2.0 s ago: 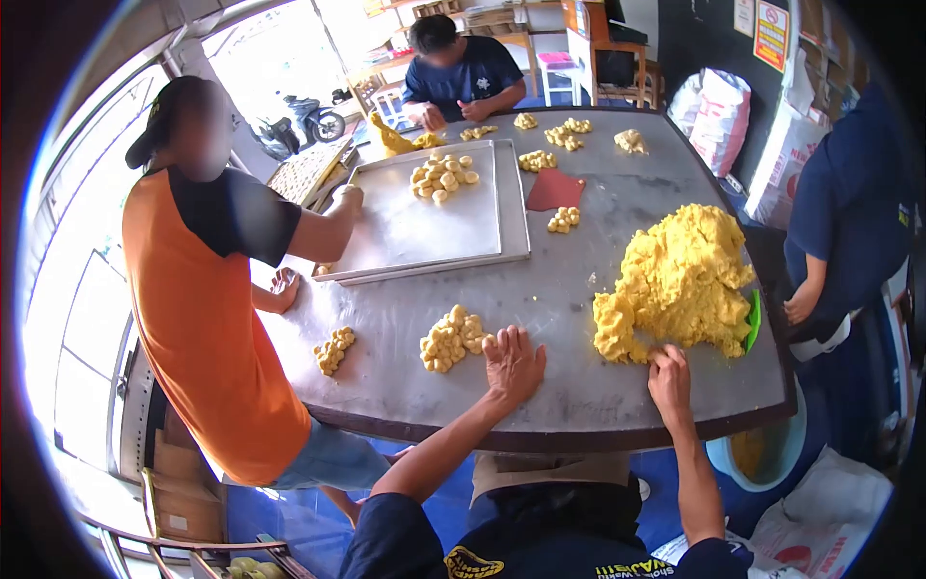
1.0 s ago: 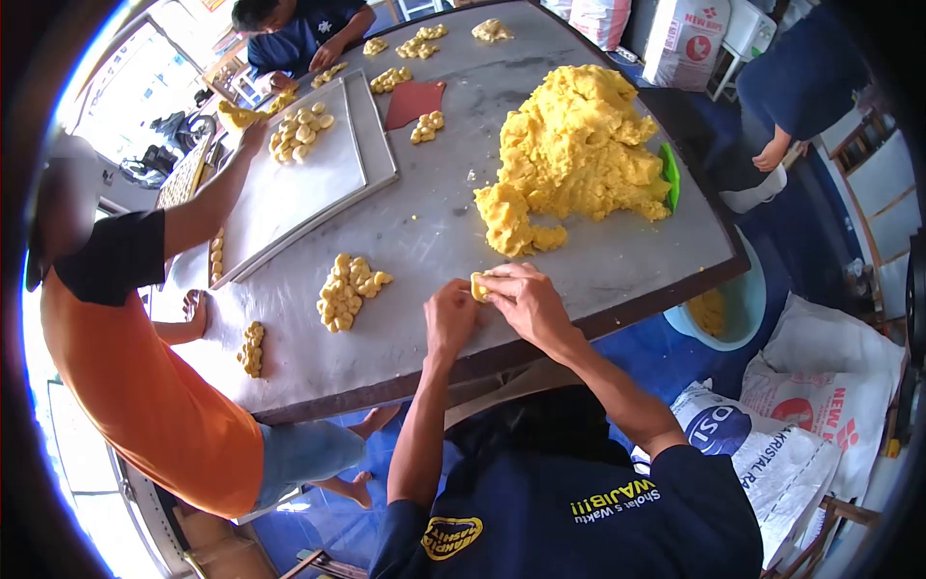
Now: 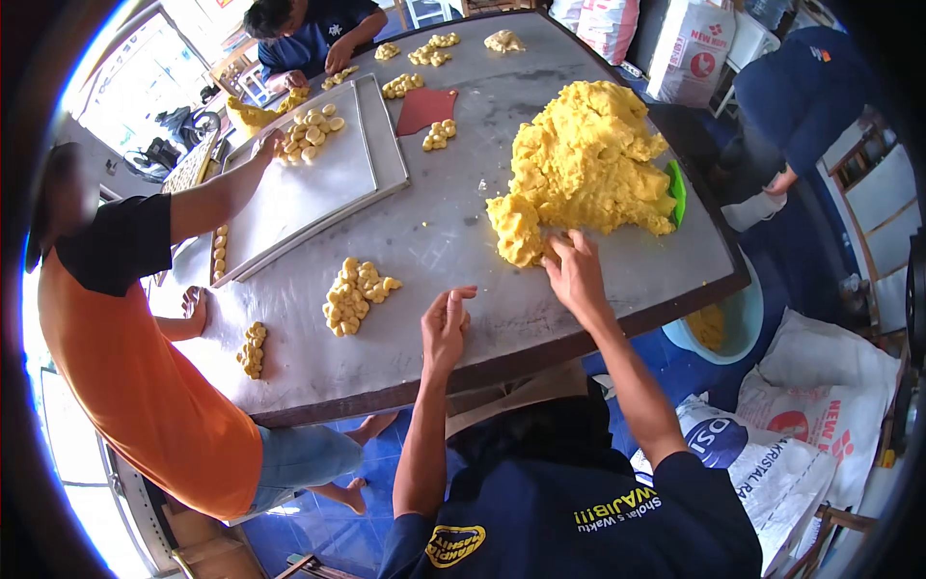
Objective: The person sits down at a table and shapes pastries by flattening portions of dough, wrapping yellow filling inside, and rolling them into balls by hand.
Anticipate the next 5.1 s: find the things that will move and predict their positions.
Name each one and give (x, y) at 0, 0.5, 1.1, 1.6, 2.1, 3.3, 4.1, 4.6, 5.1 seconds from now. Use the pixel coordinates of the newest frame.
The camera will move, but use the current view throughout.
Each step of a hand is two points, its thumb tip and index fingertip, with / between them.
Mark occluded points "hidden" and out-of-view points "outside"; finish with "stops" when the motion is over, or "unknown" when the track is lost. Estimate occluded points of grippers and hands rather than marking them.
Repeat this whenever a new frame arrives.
pale dough piece shaped into a pastry ball: hidden hidden (442, 323) (409, 303) (309, 186) stops
pale dough piece shaped into a pastry ball: hidden hidden hidden hidden hidden hidden (453, 313) (494, 299) (480, 313)
small lump of yellow filling: (553, 250) (558, 250) (562, 252) (562, 254) (569, 257) hidden (572, 237) (501, 286) hidden
left hand: (454, 290)/(474, 310) (462, 316)/(464, 309) (427, 265)/(422, 273) (406, 318)/(399, 299) (419, 303)/(422, 285) (464, 259)/(452, 251) (447, 307)/(439, 303) (473, 288)/(488, 286) (501, 314)/(490, 308)
right hand: (551, 256)/(551, 238) (573, 257)/(560, 247) (564, 252)/(564, 237) (571, 265)/(562, 242) (572, 276)/(563, 248) (583, 253)/(579, 250) (582, 254)/(572, 238) (511, 304)/(502, 286) (490, 325)/(480, 315)

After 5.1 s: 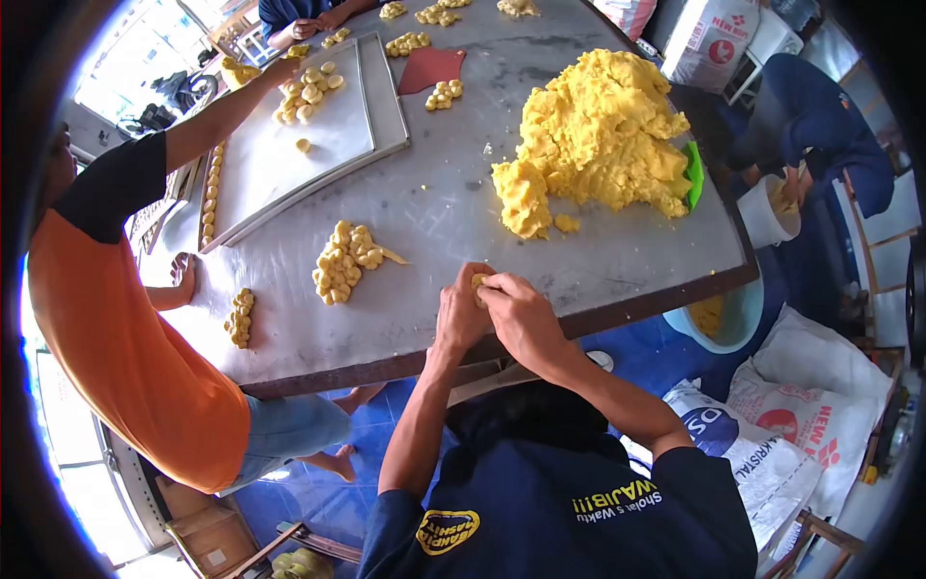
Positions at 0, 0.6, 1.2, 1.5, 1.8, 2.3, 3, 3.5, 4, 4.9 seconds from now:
pale dough piece shaped into a pastry ball: (479, 284) (407, 230) (336, 177) (305, 154) stops
pale dough piece shaped into a pastry ball: hidden hidden hidden hidden hidden hidden (419, 278) hidden hidden (483, 264)
left hand: (503, 288)/(491, 281) (478, 259)/(487, 272) (467, 277)/(464, 266) (431, 262)/(430, 266) (444, 223)/(437, 222) (366, 249)/(364, 228) (416, 284)/(415, 275) (462, 249)/(446, 232) (440, 257)/(431, 251) (458, 266)/(471, 256)
right hand: (490, 300)/(480, 289) (520, 228)/(516, 194) (570, 248)/(567, 232) (568, 243)/(568, 228) (572, 242)/(570, 227) (570, 243)/(568, 235) (570, 250)/(568, 225) (583, 238)/(579, 212) (579, 240)/(579, 240) (488, 293)/(477, 271)

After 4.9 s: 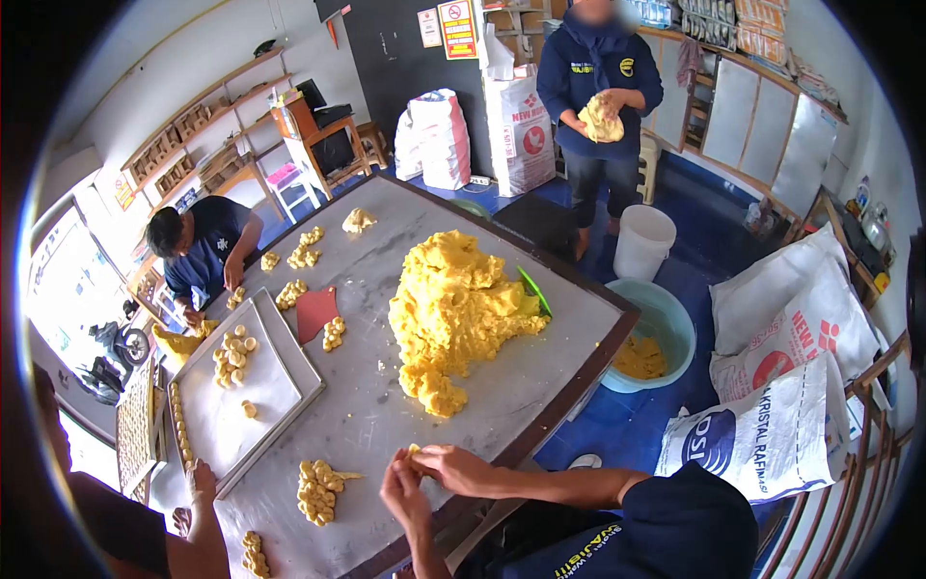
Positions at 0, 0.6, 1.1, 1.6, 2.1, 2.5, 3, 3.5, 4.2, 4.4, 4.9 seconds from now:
pale dough piece shaped into a pastry ball: (414, 452) (400, 470) (412, 474) (422, 474) (384, 466) (392, 475) (401, 485) (292, 436) (251, 383) stops
small lump of yellow filling: hidden hidden hidden hidden (451, 395) (461, 378) hidden hidden (467, 385) hidden hidden
left hand: (393, 462)/(401, 451) (416, 465)/(409, 464) (430, 465)/(416, 464) (434, 464)/(422, 462) (377, 461)/(389, 457) (396, 477)/(395, 473) (370, 442)/(367, 446) (324, 474)/(296, 461) (319, 477)/(319, 478) (296, 463)/(300, 464) (345, 476)/(344, 475)
right hand: (426, 470)/(410, 459) (413, 477)/(405, 475) (410, 462)/(405, 448) (417, 467)/(404, 449) (456, 402)/(452, 387) (465, 384)/(465, 376) (469, 380)/(468, 380) (468, 381)/(450, 357) (476, 393)/(461, 375) (473, 397)/(461, 381) (475, 389)/(463, 380)

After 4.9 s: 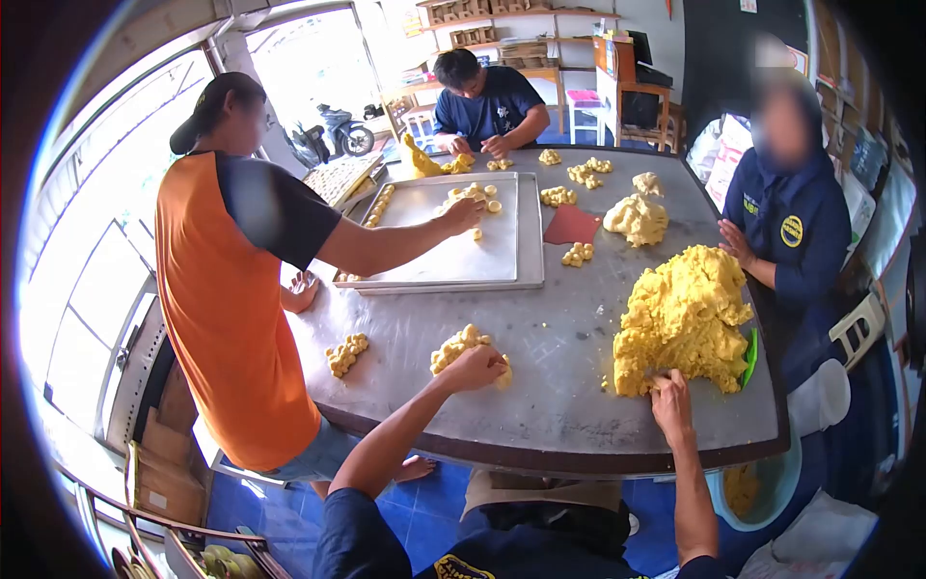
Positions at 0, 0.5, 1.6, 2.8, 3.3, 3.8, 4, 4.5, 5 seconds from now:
pale dough piece shaped into a pastry ball: (503, 373) hidden (534, 397) (550, 409) (562, 406) (556, 409) (560, 404) (552, 415) (554, 393)
small lump of yellow filling: hidden hidden hidden hidden (588, 406) (560, 405) hidden hidden hidden
left hand: (504, 365)/(501, 364) (521, 344)/(516, 337) (536, 400)/(540, 393) (546, 408)/(543, 398) (556, 395)/(560, 394) (565, 412)/(560, 400) (573, 420)/(567, 399) (572, 411)/(566, 411) (560, 389)/(565, 392)
right hand: (655, 392)/(653, 377) (650, 395)/(648, 383) (660, 400)/(662, 383) (596, 389)/(591, 383) (590, 415)/(590, 393) (572, 415)/(569, 398) (565, 418)/(559, 409) (597, 394)/(609, 368) (640, 393)/(640, 383)

